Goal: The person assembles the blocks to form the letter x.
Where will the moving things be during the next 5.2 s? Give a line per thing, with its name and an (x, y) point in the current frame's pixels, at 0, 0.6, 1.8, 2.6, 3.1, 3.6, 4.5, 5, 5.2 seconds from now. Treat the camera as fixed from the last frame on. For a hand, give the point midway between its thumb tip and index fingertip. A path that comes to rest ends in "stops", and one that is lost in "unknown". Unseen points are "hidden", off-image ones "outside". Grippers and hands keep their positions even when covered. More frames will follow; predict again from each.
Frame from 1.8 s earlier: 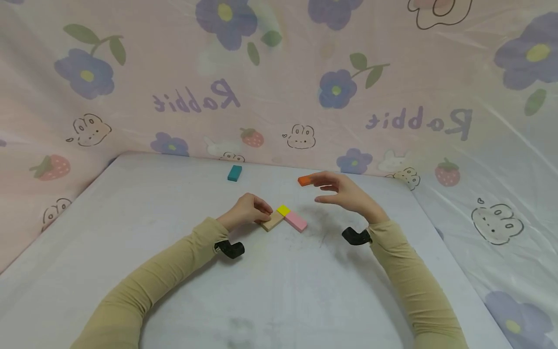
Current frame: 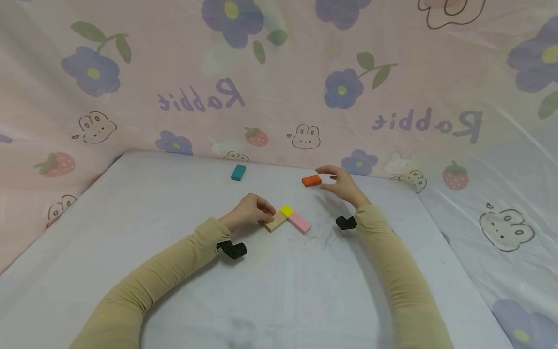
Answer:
right hand: (321, 178) (318, 181) (313, 181) (312, 185) (311, 188) (312, 189) stops

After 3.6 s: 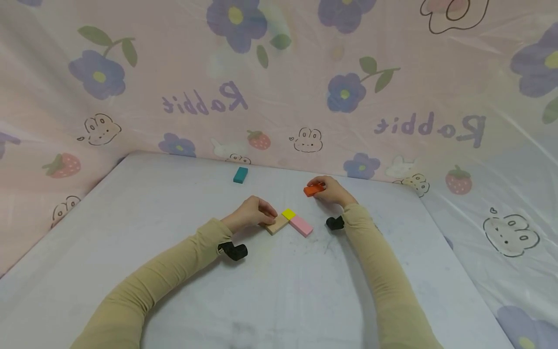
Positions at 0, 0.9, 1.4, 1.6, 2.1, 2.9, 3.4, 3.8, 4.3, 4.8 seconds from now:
orange block: (313, 190) (314, 192) (316, 192) (317, 190) (317, 192) (308, 196) (303, 201) (300, 206) stops
right hand: (314, 191) (316, 194) (317, 194) (317, 193) (318, 193) (309, 197) (303, 203) (301, 206) stops

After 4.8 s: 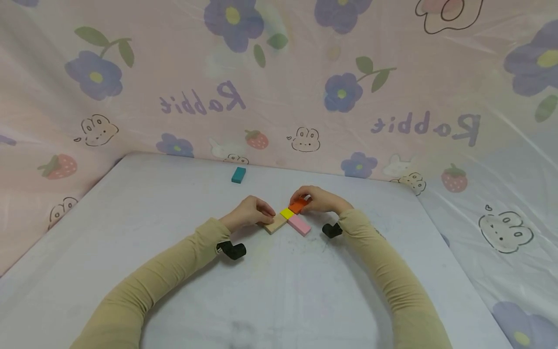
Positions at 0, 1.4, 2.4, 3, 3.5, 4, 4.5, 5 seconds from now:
right hand: (297, 209) (296, 209) (303, 196) (303, 197) stops

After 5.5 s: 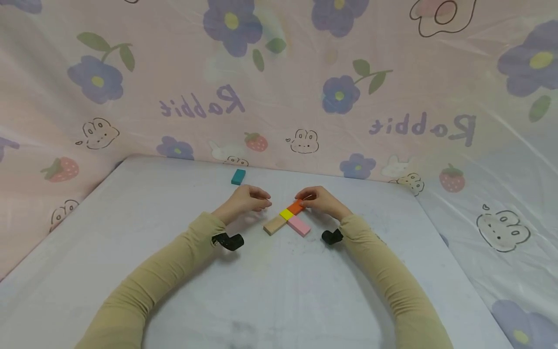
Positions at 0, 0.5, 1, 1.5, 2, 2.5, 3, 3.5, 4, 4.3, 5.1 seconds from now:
left hand: (272, 202) (259, 177) (246, 167) (240, 165) (237, 168) (240, 170) (241, 177) (240, 177) stops

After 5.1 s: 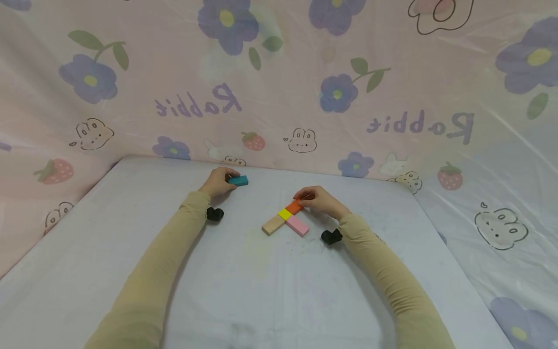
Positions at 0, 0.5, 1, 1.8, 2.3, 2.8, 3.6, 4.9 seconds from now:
teal block: (239, 180) (240, 180) (248, 181) (264, 192) (268, 197) (269, 203) (272, 205) (274, 207)
left hand: (239, 181) (240, 181) (248, 182) (266, 191) (269, 197) (269, 202) (273, 204) (275, 206)

